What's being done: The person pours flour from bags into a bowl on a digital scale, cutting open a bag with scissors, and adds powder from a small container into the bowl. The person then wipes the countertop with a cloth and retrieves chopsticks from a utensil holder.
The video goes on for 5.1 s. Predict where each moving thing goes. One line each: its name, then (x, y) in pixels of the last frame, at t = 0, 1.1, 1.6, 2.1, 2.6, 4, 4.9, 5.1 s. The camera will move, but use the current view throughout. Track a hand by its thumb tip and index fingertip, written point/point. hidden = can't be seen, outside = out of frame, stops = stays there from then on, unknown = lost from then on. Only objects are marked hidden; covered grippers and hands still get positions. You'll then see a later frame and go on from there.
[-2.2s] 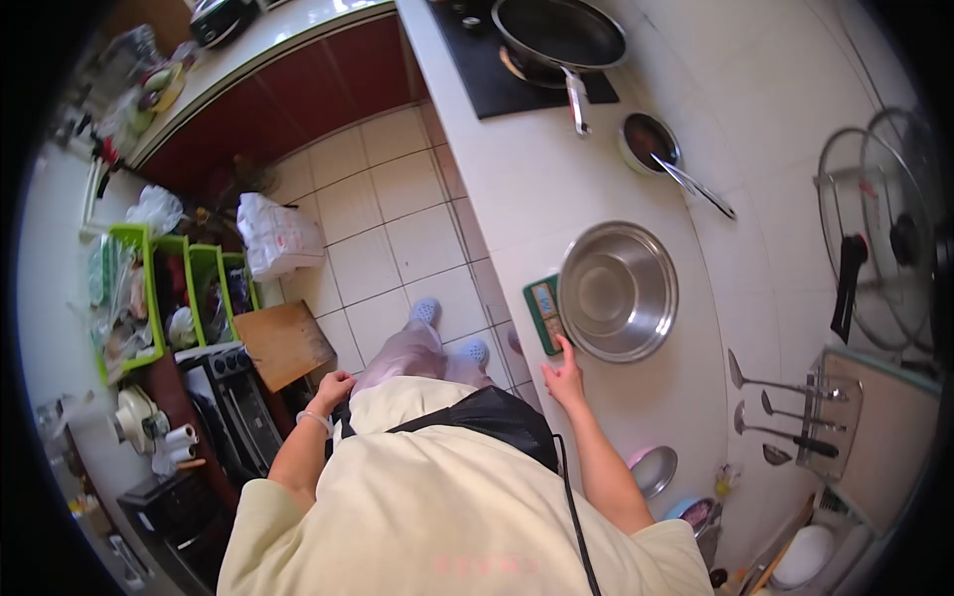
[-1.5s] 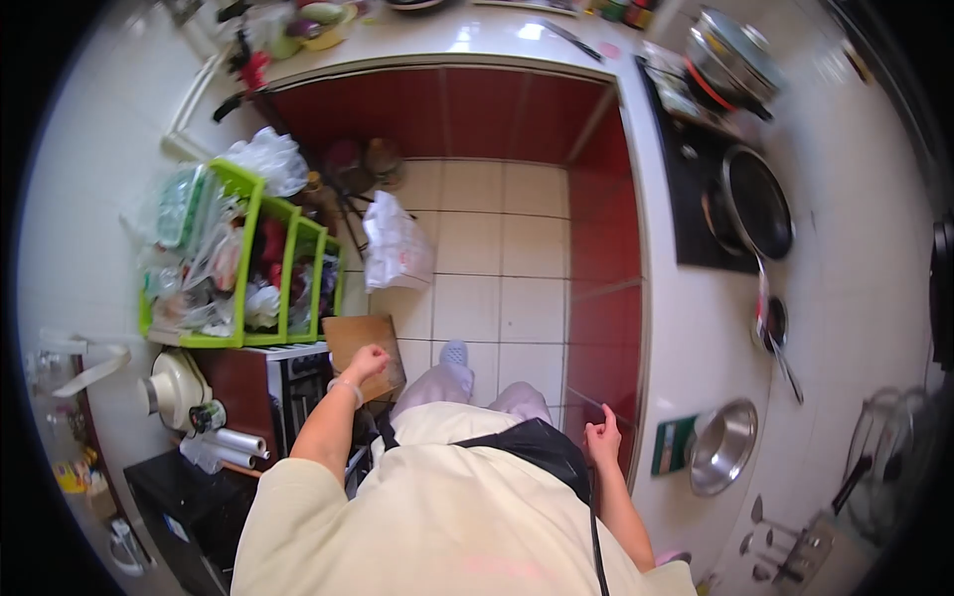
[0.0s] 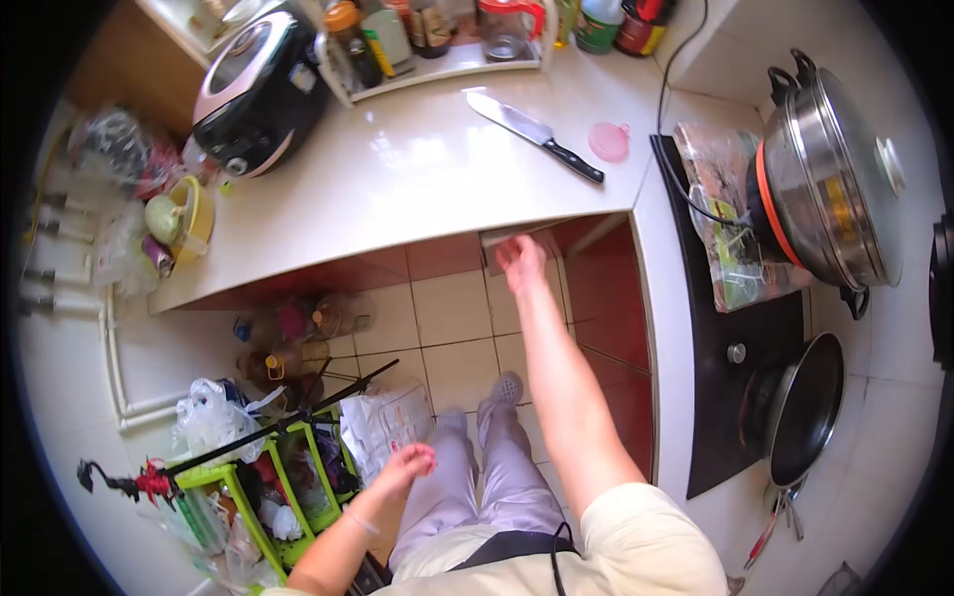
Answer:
white flour bag with orange print: hidden hidden hidden hidden hidden (595, 549) outside outside
white plastic shopping bag with red print: hidden (535, 237) (535, 237) (535, 237) hidden (592, 490) outside (545, 507)
dark red cabinet door: (520, 250) (550, 260) stops
left hand: (428, 459)/(432, 454) (291, 492)/(303, 499) (329, 536)/(335, 512) (519, 295)/(520, 274) (525, 257)/(525, 245) (620, 368)/(642, 364) (542, 591)/(544, 582) (514, 517)/(519, 501)
right hand: (518, 235)/(515, 235) (503, 532)/(503, 508) (519, 559)/(518, 548) (527, 394)/(529, 386) (535, 376)/(539, 372) (587, 580)/(594, 577) outside outside

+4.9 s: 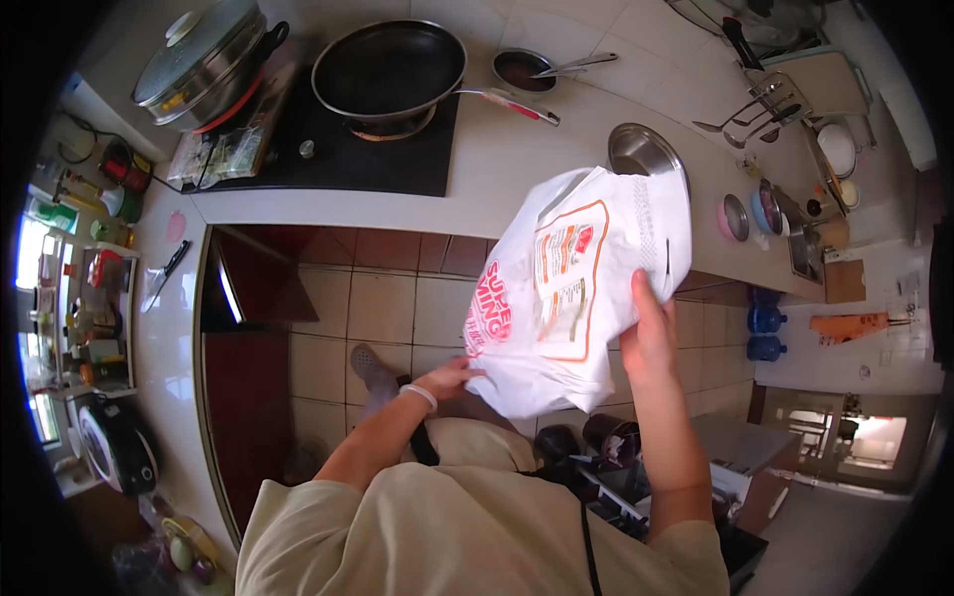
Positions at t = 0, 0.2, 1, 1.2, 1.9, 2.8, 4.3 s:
white flour bag with orange print: (589, 268) (571, 274) (448, 309) (442, 320) (770, 371) (793, 218) (736, 147)
white plastic shopping bag with red print: (504, 331) (455, 336) (318, 416) (287, 452) hidden hidden (680, 312)
left hand: (485, 368)/(495, 361) (419, 371)/(410, 361) (328, 457)/(326, 459) (325, 416)/(296, 409) (773, 343)/(771, 334) (797, 141)/(791, 134) (618, 136)/(611, 124)
right hand: (638, 276)/(631, 254) (619, 239)/(613, 222) (560, 315)/(564, 211) (515, 334)/(550, 303) (698, 417)/(711, 406) (794, 298)/(784, 281) (816, 153)/(819, 146)

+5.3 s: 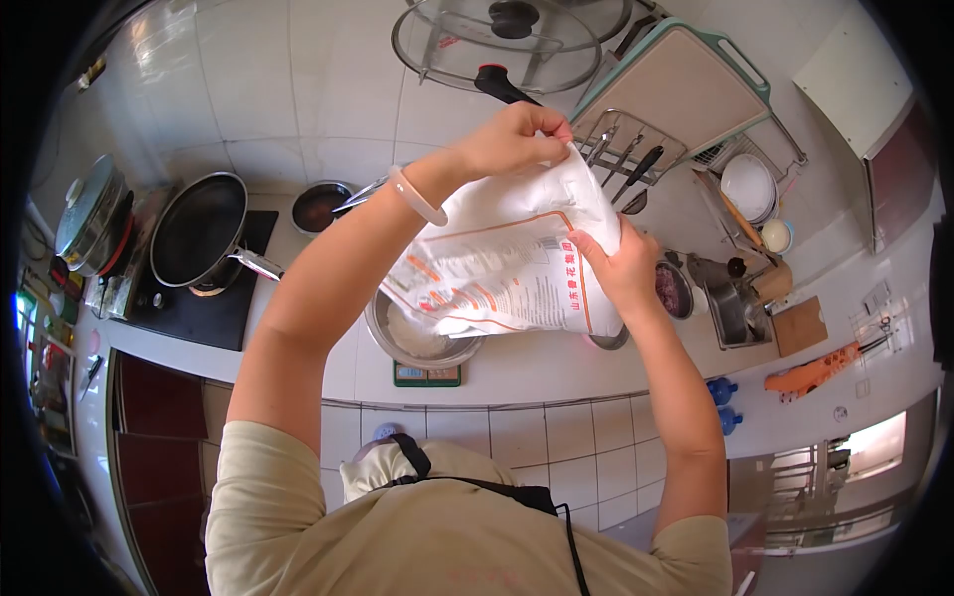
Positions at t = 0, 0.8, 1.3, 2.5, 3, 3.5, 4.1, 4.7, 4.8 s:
white flour bag with orange print: (504, 261) (496, 261) (553, 277) (513, 229) (444, 200) (435, 179) (445, 193) (451, 211) (450, 211)
left hand: (565, 154)/(564, 158) (530, 179)/(522, 172) (615, 212)/(608, 206) (501, 130)/(501, 130) (390, 109)/(398, 113) (369, 86)/(378, 91) (373, 93)/(383, 101) (355, 108)/(366, 113) (353, 113)/(365, 119)
right hand: (572, 237)/(598, 223) (589, 241)/(615, 230) (637, 291)/(660, 279) (630, 293)/(630, 289) (601, 209)/(605, 215) (600, 209)/(601, 189) (612, 218)/(611, 202) (617, 237)/(613, 240) (616, 237)/(614, 239)

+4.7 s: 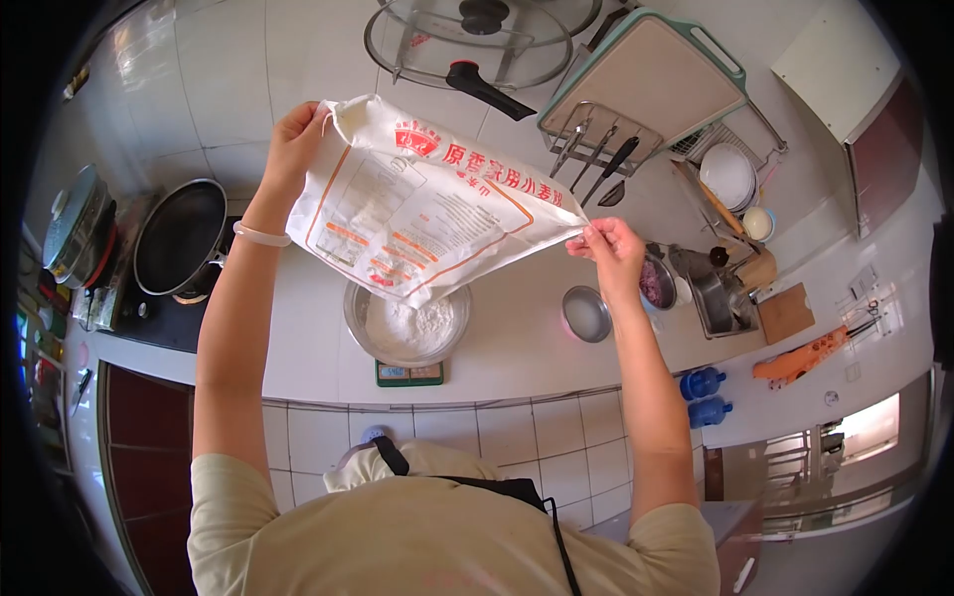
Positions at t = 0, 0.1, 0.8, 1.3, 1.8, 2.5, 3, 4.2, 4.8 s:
white flour bag with orange print: (420, 206) (420, 207) (435, 213) (435, 221) (421, 215) (413, 204) (403, 234) (461, 223) (456, 234)
left hand: (325, 108)/(336, 113) (324, 114)/(335, 119) (376, 129)/(372, 102) (345, 130)/(347, 124) (332, 119)/(325, 111) (354, 99)/(348, 92) (417, 115)/(411, 104) (338, 244)/(338, 240) (341, 245)/(344, 236)
right hand: (590, 226)/(586, 229) (589, 226)/(587, 228) (581, 235)/(576, 232) (586, 234)/(578, 234) (582, 232)/(577, 231) (562, 238)/(567, 219) (509, 223)/(539, 171) (610, 199)/(617, 211) (609, 217)/(625, 238)

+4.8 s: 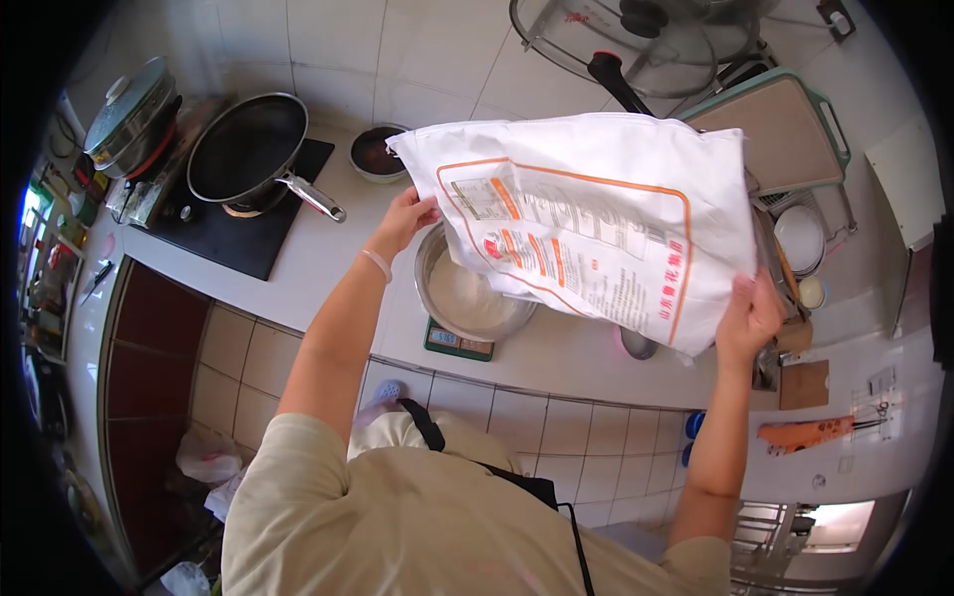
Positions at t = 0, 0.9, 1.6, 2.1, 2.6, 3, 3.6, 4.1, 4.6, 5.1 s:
white flour bag with orange print: (578, 226) (598, 224) (594, 225) (593, 230) (595, 253) (591, 273) (553, 257) (576, 277) (642, 301) (639, 254)
left hand: (433, 198)/(437, 190) (448, 192)/(449, 189) (452, 188)/(451, 185) (456, 186)/(455, 179) (453, 202)/(449, 201) (448, 198)/(446, 195) (468, 203)/(459, 193) (440, 208)/(438, 202) (699, 239)/(684, 212) (688, 171)/(671, 161)
right hand: (746, 267)/(747, 288) (748, 261)/(751, 283) (757, 271)/(750, 284) (753, 289)/(753, 279) (743, 300)/(744, 299) (750, 306)/(750, 310) (698, 281)/(700, 280) (743, 268)/(741, 262) (735, 258)/(738, 245) (666, 352)/(662, 349)

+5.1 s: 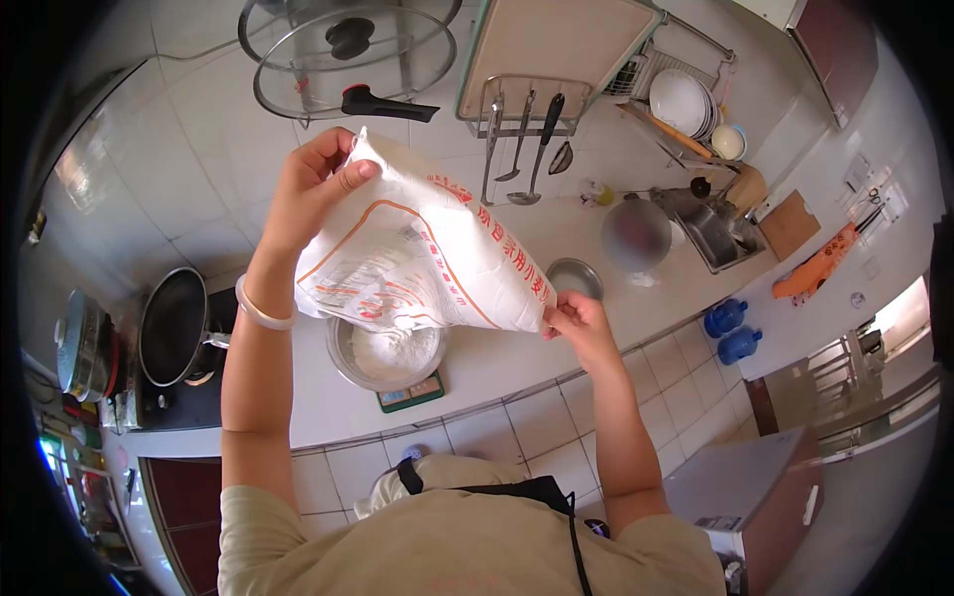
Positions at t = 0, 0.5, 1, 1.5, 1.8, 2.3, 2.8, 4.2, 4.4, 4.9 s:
white flour bag with orange print: (417, 253) (391, 284) (377, 275) (371, 273) (371, 267) (366, 269) (399, 252) (437, 299) (427, 306) (444, 307)
left hand: (373, 165)/(365, 165) (282, 192)/(295, 180) (281, 229)/(274, 214) (287, 212)/(276, 199) (281, 201)/(271, 188) (322, 195)/(309, 182) (301, 279)/(297, 260) (376, 210)/(375, 209) (407, 231)/(412, 232) (458, 285)/(456, 290)
right hand: (544, 310)/(543, 308) (531, 292)/(534, 303) (535, 276)/(542, 285) (524, 284)/(533, 289) (530, 269)/(540, 279) (483, 253)/(499, 236) (506, 232)/(518, 232) (538, 333)/(539, 310) (502, 350)/(497, 325) (441, 342)/(457, 321)

